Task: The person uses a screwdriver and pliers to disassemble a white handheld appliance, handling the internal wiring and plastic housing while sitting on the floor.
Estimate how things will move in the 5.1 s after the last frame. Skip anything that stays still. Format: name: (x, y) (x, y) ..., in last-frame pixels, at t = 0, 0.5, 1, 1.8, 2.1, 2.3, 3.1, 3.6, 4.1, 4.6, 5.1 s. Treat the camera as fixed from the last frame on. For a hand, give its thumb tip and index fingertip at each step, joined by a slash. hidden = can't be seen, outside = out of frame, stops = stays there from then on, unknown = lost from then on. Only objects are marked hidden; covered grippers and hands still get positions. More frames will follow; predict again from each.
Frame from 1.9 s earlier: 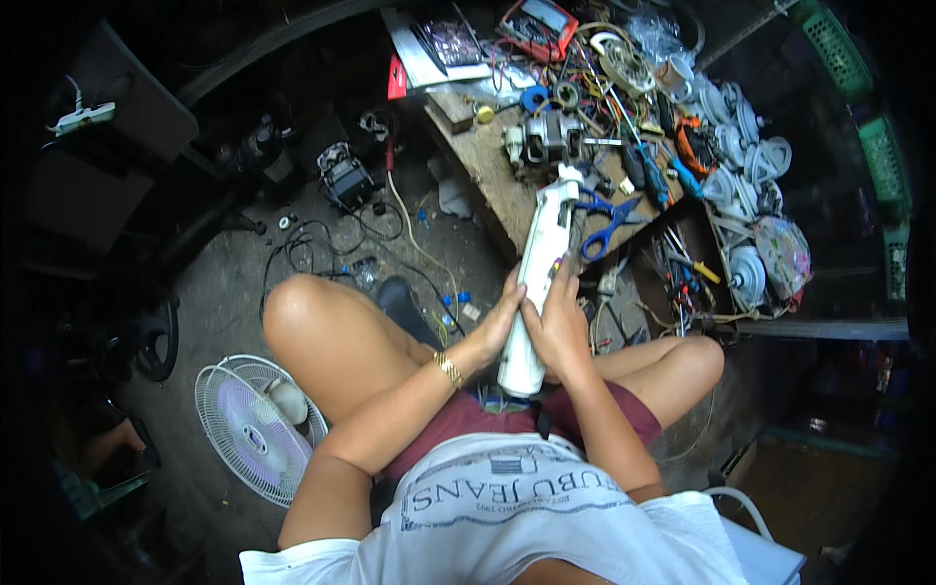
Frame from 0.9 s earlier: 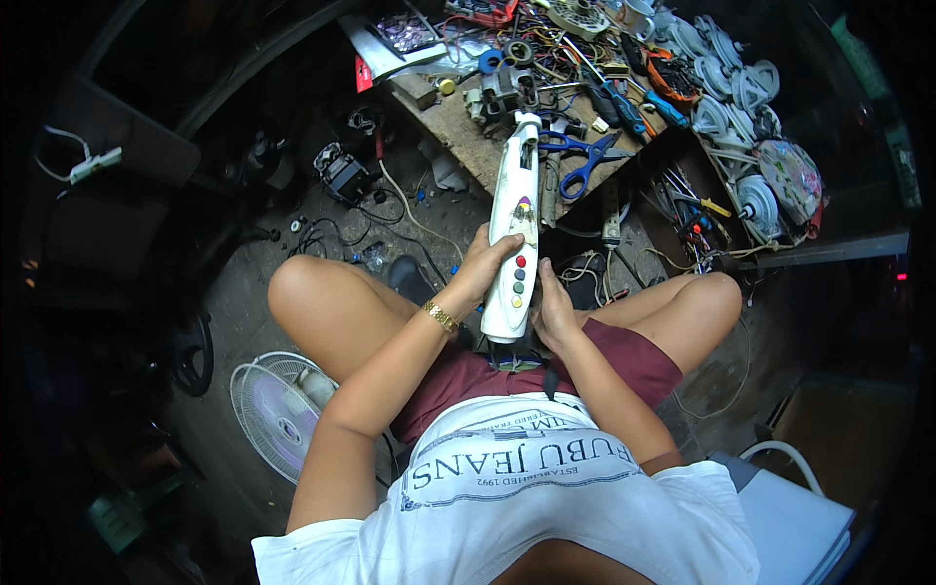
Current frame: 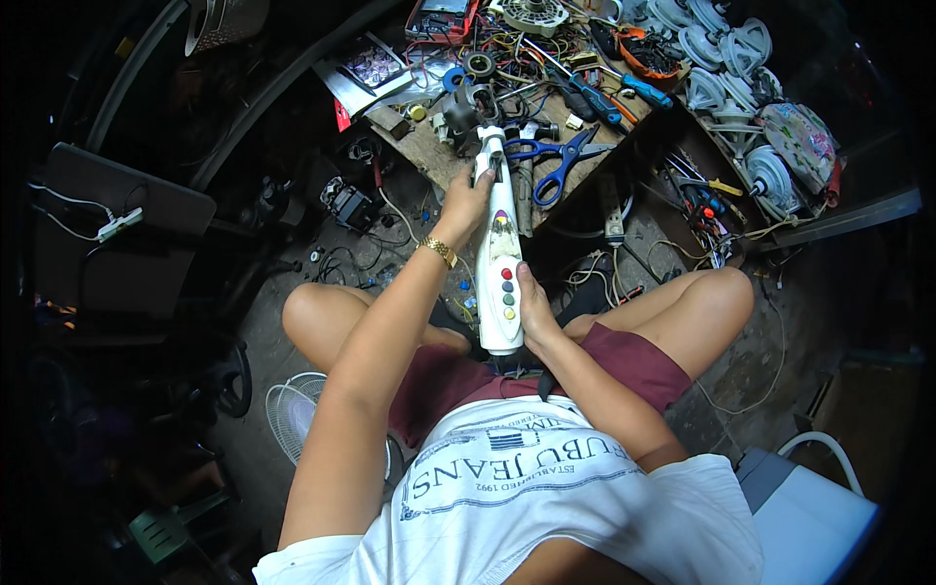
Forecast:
white fan stand housing with attached motor: (496, 227) (489, 220) (465, 202) (454, 211) (450, 219) (451, 225) (435, 241) (427, 226) stops
left hand: (490, 172)/(480, 165) (476, 170)/(479, 161) (395, 160)/(448, 147) (399, 182)/(444, 165) (403, 194)/(447, 155) (428, 225)/(441, 163) (477, 252)/(442, 194) (394, 194)/(374, 161) (351, 180)/(333, 148) (362, 188)/(339, 146) (367, 189)/(339, 140)
right hand: (521, 264)/(494, 270) (495, 278)/(505, 251) (491, 304)/(531, 241) (501, 311)/(529, 239) (497, 307)/(527, 236) (490, 301)/(523, 237) (471, 283)/(499, 227) (529, 306)/(556, 240) (536, 312)/(562, 232) (536, 318)/(555, 247) (515, 312)/(532, 239)

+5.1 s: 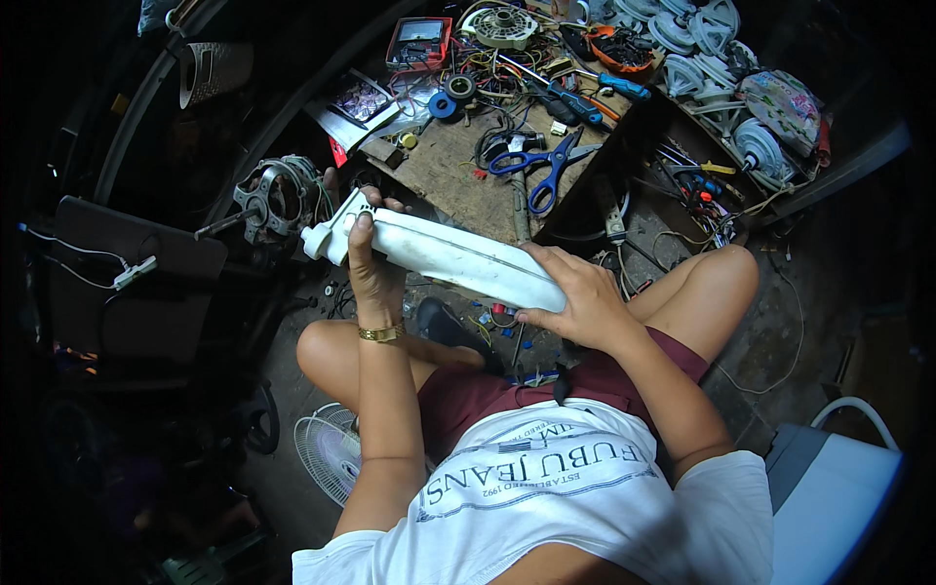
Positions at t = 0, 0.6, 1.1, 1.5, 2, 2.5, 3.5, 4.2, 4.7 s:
white fan stand housing with attached motor: (423, 249) (476, 251) (473, 256) (467, 258) (455, 249) (456, 235) (472, 215) (507, 141) (535, 148)
left hand: (367, 216)/(337, 174) (460, 192)/(447, 192) (484, 236)/(469, 238) (470, 240)/(466, 241) (463, 242)/(462, 240) (451, 254)/(471, 194) (467, 190)/(447, 171) (563, 312)/(476, 243) (564, 322)/(490, 254)
right hand: (522, 317)/(530, 246) (521, 312)/(533, 285) (511, 318)/(529, 287) (495, 312)/(511, 274) (493, 316)/(513, 273) (528, 262)/(491, 252) (502, 240)/(505, 245) (543, 141)/(507, 140) (586, 158)/(540, 152)

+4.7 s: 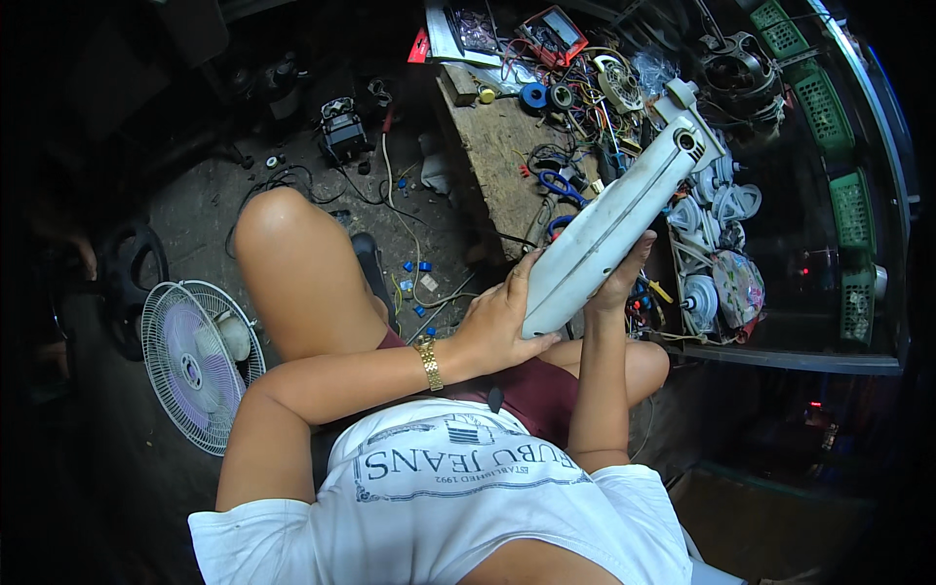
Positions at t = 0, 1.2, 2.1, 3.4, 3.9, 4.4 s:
white fan stand housing with attached motor: (629, 205) (519, 244) (532, 258) (519, 240) (509, 242) (499, 245)
left hand: (553, 339)/(531, 248) (535, 258)/(523, 236) (543, 271)/(533, 253) (521, 234)/(515, 223) (510, 239)/(500, 232) (499, 241)/(477, 217)
right hand: (656, 240)/(611, 203) (547, 248)/(501, 242) (528, 287)/(528, 265) (527, 271)/(541, 243) (535, 286)/(548, 257) (519, 292)/(536, 269)

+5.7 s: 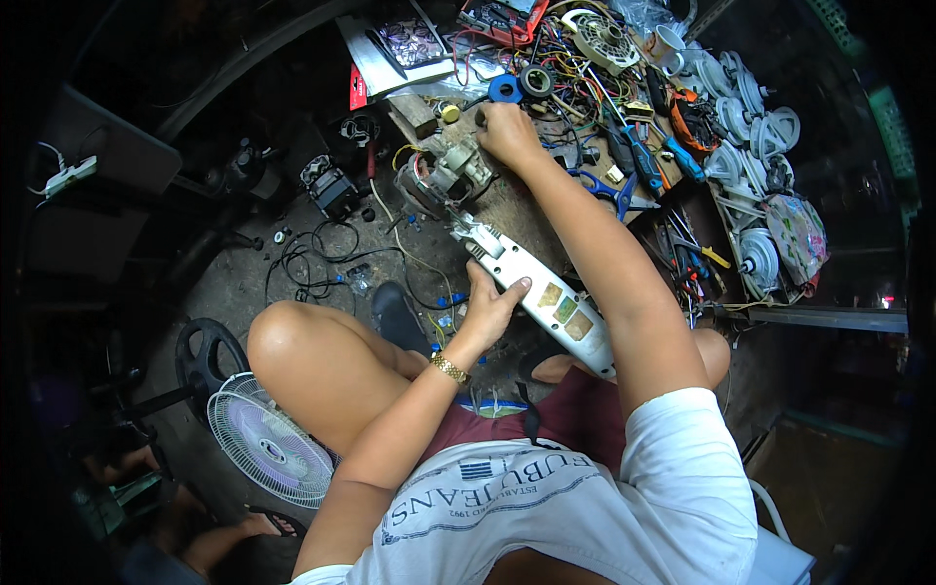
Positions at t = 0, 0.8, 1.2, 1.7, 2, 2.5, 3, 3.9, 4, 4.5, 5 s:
long screwdriver with blue and black handle: (632, 140) (632, 140) (632, 140) (632, 140) (632, 140) (752, 191) (632, 211) (570, 230) (568, 248) (576, 222) (595, 238)
right hand: (482, 130)/(485, 124) (522, 250)/(522, 244) (520, 249)/(525, 241) (509, 253)/(512, 232) (624, 160)/(649, 141) (805, 179)/(805, 154) (654, 164)/(660, 118) (562, 211)/(555, 166) (571, 233)/(552, 188) (589, 180)/(562, 135) (589, 196)/(553, 132)

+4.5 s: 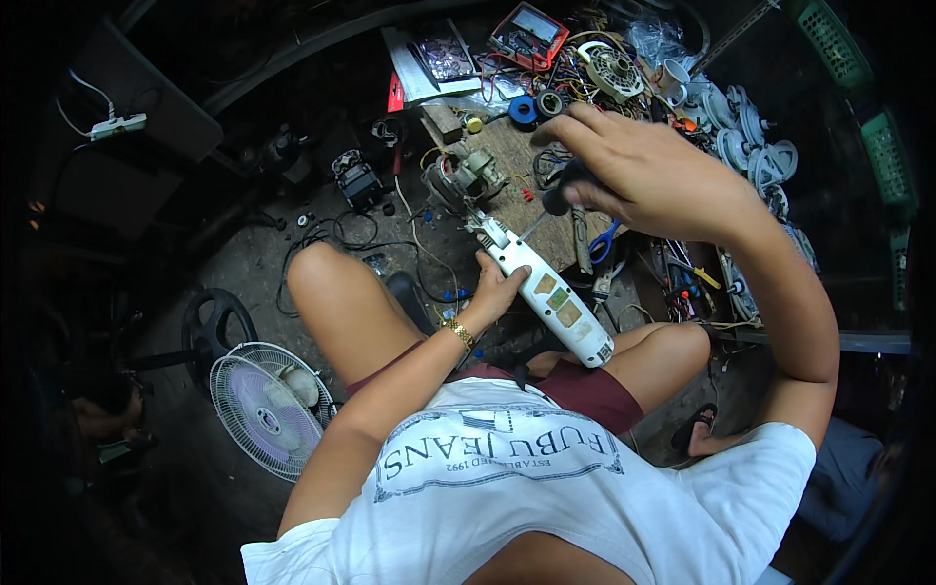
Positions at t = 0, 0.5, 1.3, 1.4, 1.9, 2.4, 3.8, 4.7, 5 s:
long screwdriver with blue and black handle: (560, 199) (566, 202) (564, 209) (564, 206) (560, 204) (566, 201) (561, 227) (557, 219) (560, 212)
right hand: (577, 180)/(559, 146) (574, 188)/(551, 142) (577, 194)/(551, 151) (585, 190)/(558, 148) (566, 180)/(549, 148) (597, 178)/(571, 137) (570, 224)/(549, 186) (570, 197)/(565, 174) (581, 207)/(573, 176)

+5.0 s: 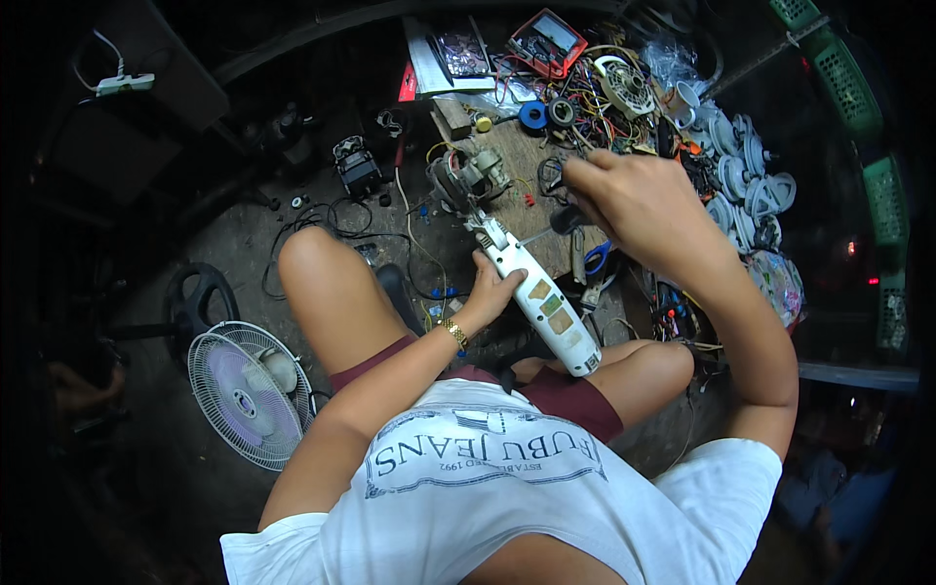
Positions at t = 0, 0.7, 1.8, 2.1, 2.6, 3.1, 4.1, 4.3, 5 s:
long screwdriver with blue and black handle: (567, 219) (574, 226) (579, 187) (638, 166) (608, 156) stops
right hand: (588, 217)/(584, 185) (587, 223)/(589, 185) (604, 140)/(606, 111) (680, 178)/(673, 175) (635, 180)/(656, 161) (541, 191)/(535, 185) (548, 319)/(549, 312) (547, 321)/(546, 313) (578, 319)/(586, 297)

